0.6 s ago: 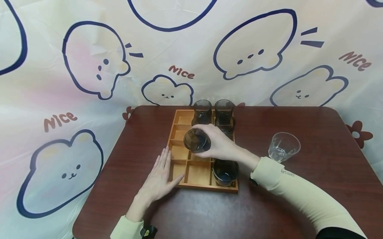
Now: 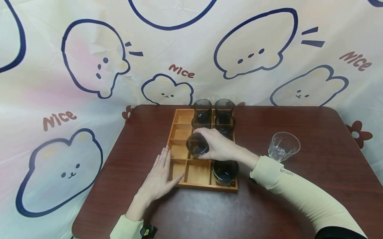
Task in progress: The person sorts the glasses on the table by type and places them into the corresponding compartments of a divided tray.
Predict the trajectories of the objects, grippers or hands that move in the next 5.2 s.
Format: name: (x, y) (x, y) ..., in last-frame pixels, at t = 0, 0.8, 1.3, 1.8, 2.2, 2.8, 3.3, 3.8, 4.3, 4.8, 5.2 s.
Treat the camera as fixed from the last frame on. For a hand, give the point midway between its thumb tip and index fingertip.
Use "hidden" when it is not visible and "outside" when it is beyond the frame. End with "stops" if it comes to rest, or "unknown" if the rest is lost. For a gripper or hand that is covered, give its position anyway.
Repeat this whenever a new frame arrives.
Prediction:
clear faceted glass: (283, 147) (283, 147) (283, 147) (283, 147) (283, 147) (283, 147) (284, 147) (285, 140) (277, 125) (250, 110) (225, 98)
right hand: (191, 146) (190, 144) (191, 135) (222, 123) (267, 128) (286, 140) (278, 145) (283, 132) (275, 115) (247, 98) (223, 86)

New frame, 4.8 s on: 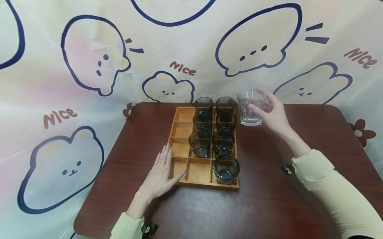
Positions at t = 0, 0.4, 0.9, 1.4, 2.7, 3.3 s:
clear faceted glass: (252, 108) (227, 96) (201, 94) (192, 100) (183, 106) (184, 109)
right hand: (249, 96) (224, 84) (198, 82) (189, 89) (178, 104) (179, 108)

